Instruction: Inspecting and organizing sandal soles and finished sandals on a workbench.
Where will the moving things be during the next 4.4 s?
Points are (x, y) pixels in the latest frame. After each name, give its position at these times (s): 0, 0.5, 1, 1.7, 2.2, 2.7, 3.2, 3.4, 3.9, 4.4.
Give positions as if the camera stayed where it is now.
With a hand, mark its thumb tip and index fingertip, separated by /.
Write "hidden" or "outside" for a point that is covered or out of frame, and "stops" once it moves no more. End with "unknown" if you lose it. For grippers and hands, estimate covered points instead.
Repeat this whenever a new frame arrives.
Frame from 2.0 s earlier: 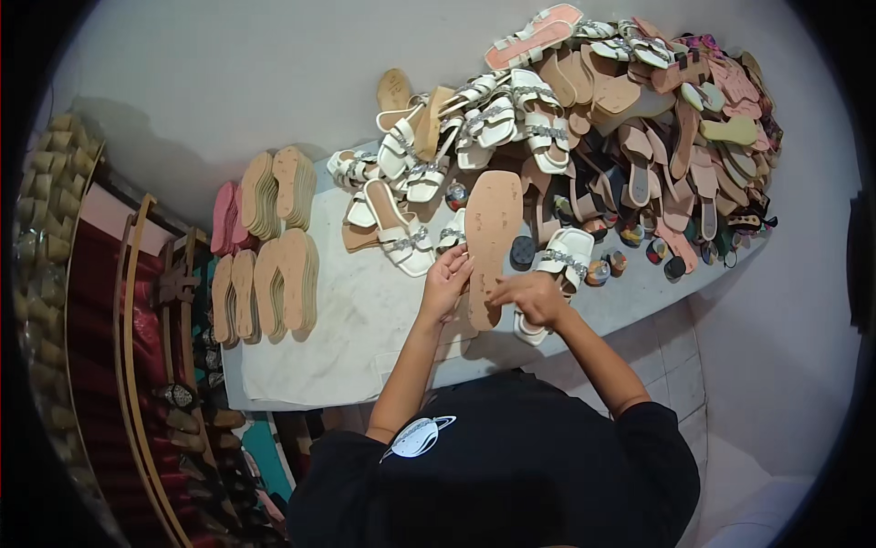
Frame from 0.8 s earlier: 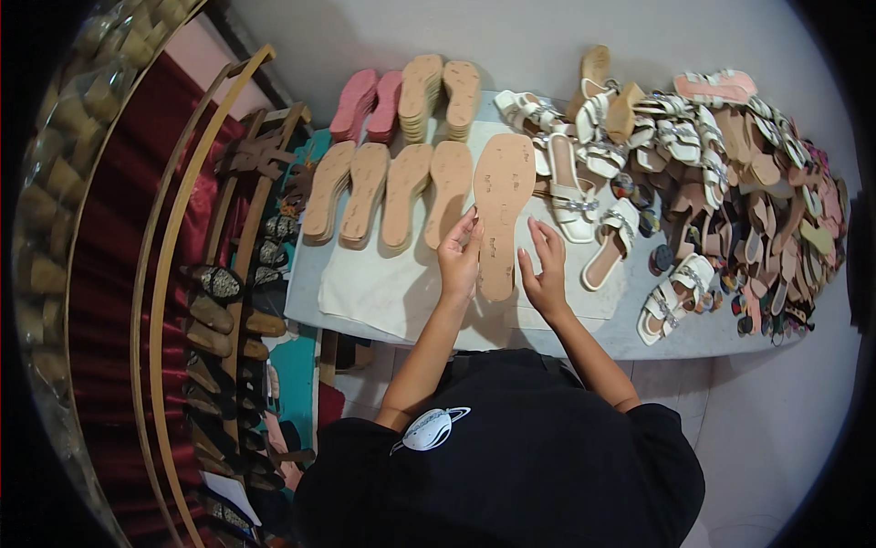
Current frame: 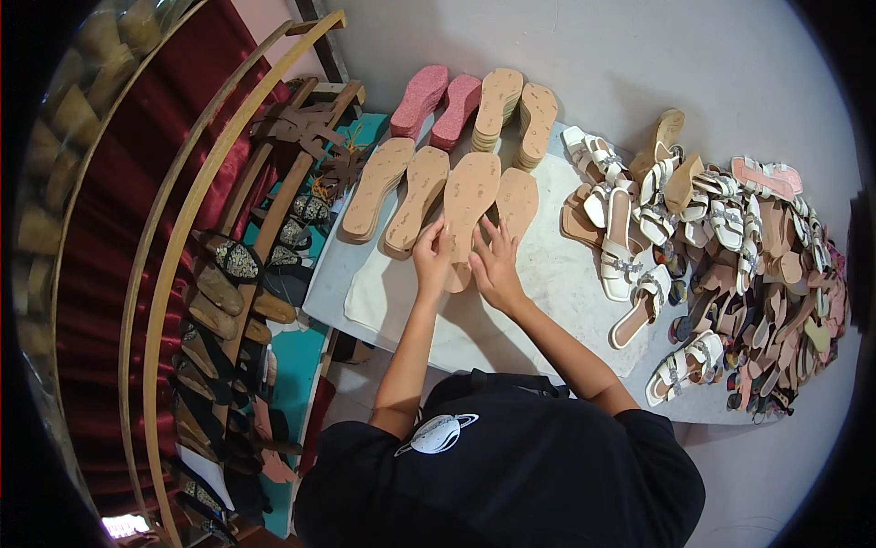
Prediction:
right hand: (470, 259)/(475, 233) (460, 248)/(471, 225) (456, 246)/(472, 225) (459, 245)/(473, 224) (467, 247)/(477, 221) (572, 282)/(580, 259) (663, 329)/(675, 312) (698, 330)/(710, 315) (770, 298)/(779, 280) (787, 267)/(790, 261)

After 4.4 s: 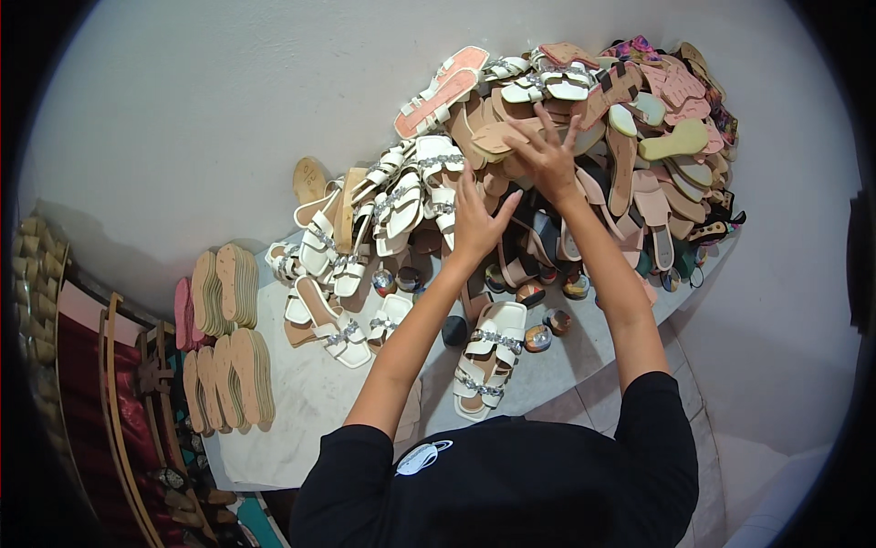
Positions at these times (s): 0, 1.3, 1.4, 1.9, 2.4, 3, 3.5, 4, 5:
tan sandal sole: (504, 137) (343, 356) (337, 363) (282, 380) (257, 392) (241, 378) (248, 375) stops
left hand: (518, 200)/(465, 166) (285, 303)/(320, 278) (281, 313)/(309, 283) (227, 345)/(253, 325) (208, 359)/(229, 339) (245, 400)/(246, 383) (251, 397)/(251, 388) stops
right hand: (516, 153)/(511, 143) (382, 448)/(357, 433) (347, 415)/(322, 394) (350, 480)/(335, 467) (291, 461)/(260, 422) (279, 440)/(256, 393) unknown

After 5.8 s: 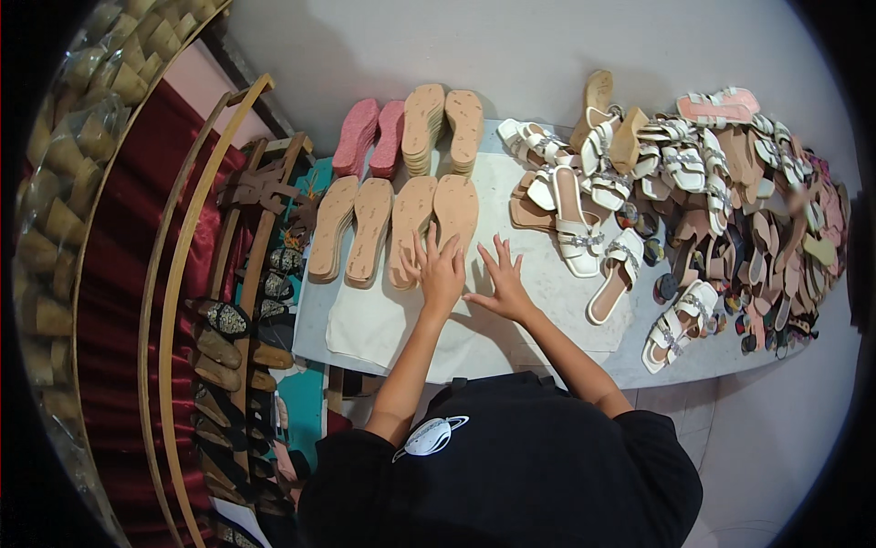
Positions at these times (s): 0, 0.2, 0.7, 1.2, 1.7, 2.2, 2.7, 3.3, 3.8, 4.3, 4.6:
tan sandal sole: hidden hidden (737, 153) (737, 153) (737, 153) (747, 150) (718, 212) (663, 275) (590, 278) (524, 263) (475, 248)
left hand: (459, 254)/(457, 240) (508, 258)/(506, 243) (652, 260)/(654, 245) unknown
right hand: (464, 303)/(480, 247) (514, 289)/(532, 246) (647, 277)/(663, 252) (727, 231)/(735, 212) (726, 183)/(725, 165) (749, 172)/(749, 161) (709, 281)/(713, 268) (667, 245)/(686, 197) (593, 355)/(576, 338) (515, 359)/(509, 319) (494, 337)/(479, 316)

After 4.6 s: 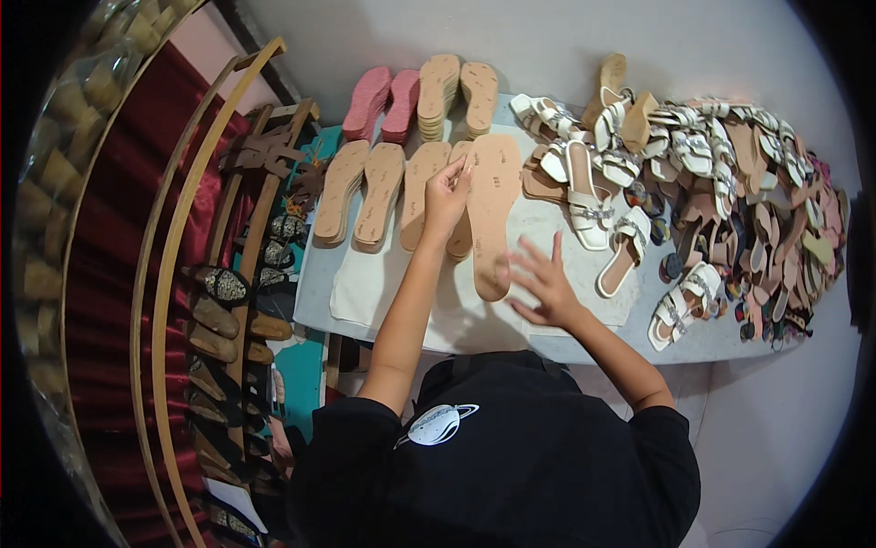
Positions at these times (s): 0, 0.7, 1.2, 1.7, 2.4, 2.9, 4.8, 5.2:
tan sandal sole: (491, 212) (431, 187) (417, 187) stops
tan sandal sole: hidden hidden hidden hidden hidden hidden (741, 143) (726, 209)
left hand: (471, 172)/(466, 157) (421, 190)/(415, 182) (434, 247)/(397, 224) (434, 250)/(399, 229) (435, 250)/(400, 228) (456, 231)/(434, 205) (729, 204)/(729, 177) (724, 196)/(719, 174)
right hand: (510, 302)/(498, 278) (465, 164)/(449, 155) (445, 170)/(424, 157) (466, 167)/(441, 148) (464, 176)/(451, 159) (483, 189)/(470, 169) (745, 175)/(746, 164) (707, 269)/(714, 258)

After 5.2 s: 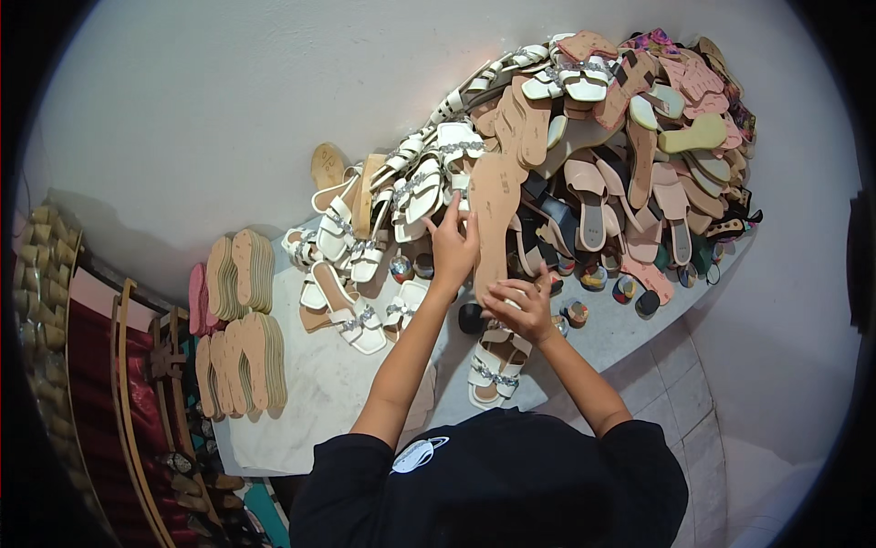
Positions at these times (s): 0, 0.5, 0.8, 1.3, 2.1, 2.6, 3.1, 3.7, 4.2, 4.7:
tan sandal sole: (493, 222) (469, 295) (422, 299) (327, 346) (227, 389) (233, 365) stops
left hand: (473, 215)/(457, 193) (449, 281)/(446, 261) (399, 294)/(395, 278) (314, 343)/(307, 327) (228, 388)/(228, 377) (244, 369)/(237, 358) (250, 368)/(239, 355) (250, 369)/(238, 357) (265, 365)/(255, 348) (380, 327)/(375, 305)
right hand: (491, 313)/(488, 300) (462, 293)/(464, 233) (451, 411)/(426, 378) (384, 443)/(357, 423) (253, 413)/(241, 382) (244, 387)/(240, 360) (244, 386)/(242, 361) (246, 388)/(245, 364) (278, 367)/(273, 346) (387, 337)/(384, 315)

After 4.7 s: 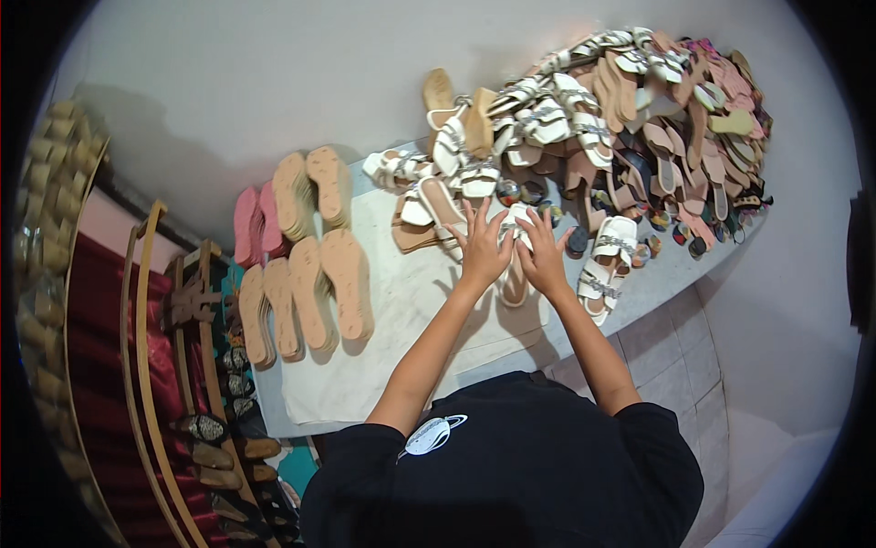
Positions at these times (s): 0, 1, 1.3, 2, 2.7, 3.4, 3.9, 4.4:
tan sandal sole: hidden (624, 92) (624, 92) (623, 96) (626, 128) (611, 196) stops
left hand: (511, 235)/(506, 215) (617, 146)/(610, 124) (609, 147)/(600, 126) (610, 149)/(601, 128) (619, 135)/(601, 118) (596, 214)/(592, 195) (592, 219)/(593, 198) (600, 216)/(594, 194)
right hand: (519, 245)/(518, 223) (623, 138)/(618, 115) (612, 131)/(614, 115) (609, 122)/(613, 112) (620, 183)/(622, 168) (626, 184)/(626, 158) (604, 227)/(604, 192) (635, 221)/(624, 192)

